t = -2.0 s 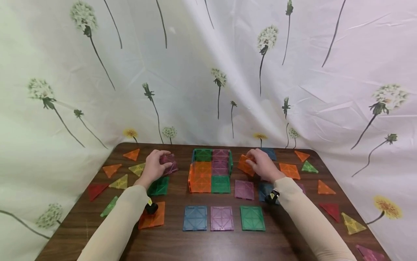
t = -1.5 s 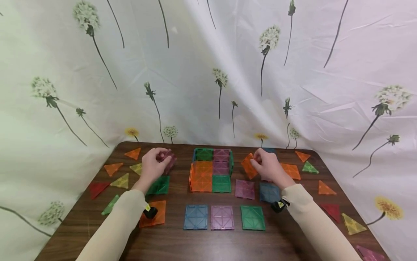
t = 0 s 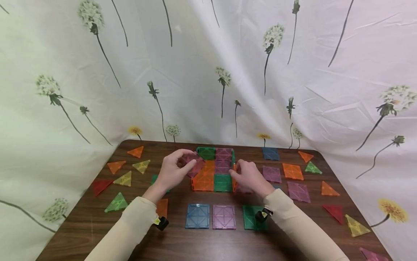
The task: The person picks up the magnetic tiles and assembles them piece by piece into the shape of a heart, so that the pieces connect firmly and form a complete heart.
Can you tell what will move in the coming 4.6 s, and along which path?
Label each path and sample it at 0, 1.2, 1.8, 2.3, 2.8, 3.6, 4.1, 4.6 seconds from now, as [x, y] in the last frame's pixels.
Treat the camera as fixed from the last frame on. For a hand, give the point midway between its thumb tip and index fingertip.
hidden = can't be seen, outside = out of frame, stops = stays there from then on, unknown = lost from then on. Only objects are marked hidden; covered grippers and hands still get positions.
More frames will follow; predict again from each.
purple square tile: [194, 165] [207, 185] stops
purple square tile: [244, 188] [244, 188] [243, 184] [242, 183] [249, 171] [225, 169] [223, 180] [223, 184]
left hand: [187, 158] [202, 180] [194, 172] [192, 174] [192, 174] [192, 174] [191, 173] [191, 178]
right hand: [224, 171] [232, 169] [231, 182] [233, 183] [239, 167] [216, 167] [212, 178] [213, 182]

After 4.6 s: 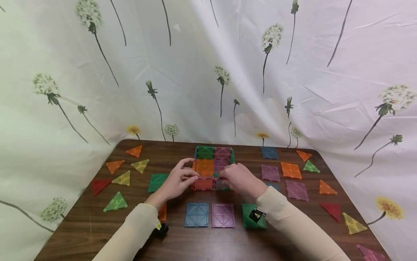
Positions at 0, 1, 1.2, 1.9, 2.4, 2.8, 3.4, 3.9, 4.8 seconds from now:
blue square tile: [270, 152] [270, 152] [270, 152] [270, 152] [270, 152] [267, 152] [267, 152] [268, 150] [240, 145]
left hand: [190, 177] [188, 178] [188, 177] [185, 174] [165, 173] [157, 179] stops
right hand: [212, 181] [223, 182] [224, 183] [238, 166] [262, 153] [262, 152] [260, 152] [261, 148] [238, 140]

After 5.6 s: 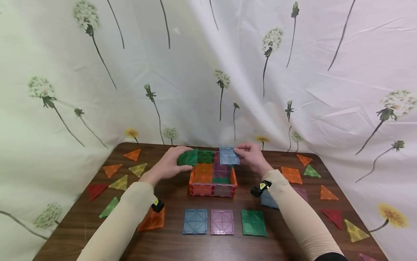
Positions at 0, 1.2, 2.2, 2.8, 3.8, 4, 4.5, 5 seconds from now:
green square tile: [188, 157] [205, 156] stops
left hand: [185, 159] [201, 157] [192, 162] [188, 172] [189, 179] [189, 178] [182, 173] [167, 177]
right hand: [226, 149] [221, 150] [225, 167] [225, 181] [223, 189] [222, 189] [241, 179] [259, 178]

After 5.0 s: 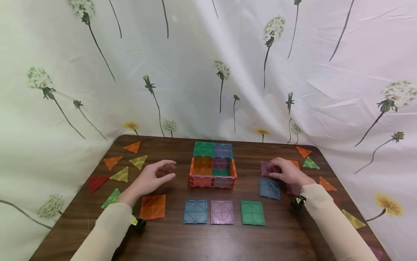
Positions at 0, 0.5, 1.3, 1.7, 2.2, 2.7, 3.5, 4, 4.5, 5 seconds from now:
purple square tile: [268, 169] [269, 168] [257, 158] [233, 161] [224, 166] stops
orange square tile: [152, 207] [153, 207] [157, 204] [158, 200] [160, 200] [172, 182] [205, 165] stops
left hand: [167, 170] [158, 194] [158, 202] [159, 198] [160, 198] [172, 181] [204, 164] [204, 164] [194, 169] [190, 172]
right hand: [259, 171] [261, 173] [249, 163] [226, 166] [217, 170] [216, 169] [216, 169] [216, 169] [222, 171] [222, 174]

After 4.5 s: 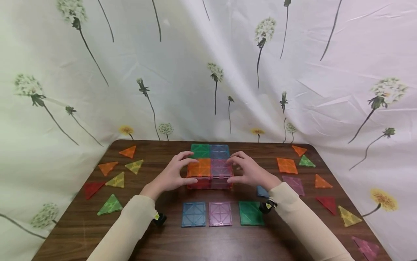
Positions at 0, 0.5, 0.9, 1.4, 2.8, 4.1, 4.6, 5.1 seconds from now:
purple square tile: [199, 184] [199, 183] [196, 177] [192, 168] [196, 164] stops
purple square tile: [220, 184] [220, 183] [216, 177] [211, 168] [217, 165] stops
blue square tile: [220, 152] [219, 151] [216, 146] [212, 140] [216, 137] stops
green square tile: [201, 151] [200, 150] [197, 145] [194, 139] [198, 136] stops
purple square tile: [220, 167] [220, 167] [216, 161] [212, 153] [217, 150] stops
orange square tile: [199, 167] [199, 166] [196, 160] [192, 152] [197, 149] stops
multicolored magnetic tile box: [210, 167] [210, 166] [206, 160] [202, 154] [207, 150] stops
yellow triangle tile: [135, 166] [135, 166] [135, 166] [135, 166] [135, 166] [135, 165] [135, 167] [151, 168]
green triangle tile: [306, 162] [306, 162] [306, 162] [306, 162] [306, 162] [309, 161] [311, 164] [287, 163]
left hand: [190, 172] [186, 174] [183, 168] [180, 160] [158, 163] [129, 165] [129, 163] [146, 169]
right hand: [218, 172] [219, 175] [214, 169] [210, 160] [267, 162] [298, 163] [300, 164] [279, 163]

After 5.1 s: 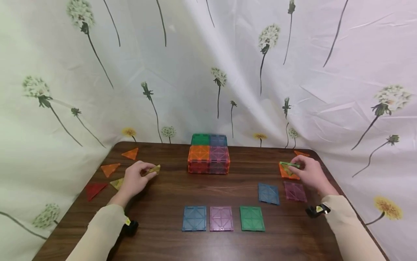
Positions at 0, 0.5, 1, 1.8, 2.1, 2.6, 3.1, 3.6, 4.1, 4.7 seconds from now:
yellow triangle tile: [154, 170] [175, 175] [195, 179] [213, 180] [216, 182] [214, 183] [210, 184] stops
green triangle tile: [289, 167] [253, 175] [229, 185] [220, 185] stops
left hand: [148, 171] [169, 176] [188, 180] [206, 180] [207, 181] [207, 181] [182, 172] [142, 173] [122, 175] [119, 181]
right hand: [281, 167] [247, 175] [225, 184] [217, 188] stops

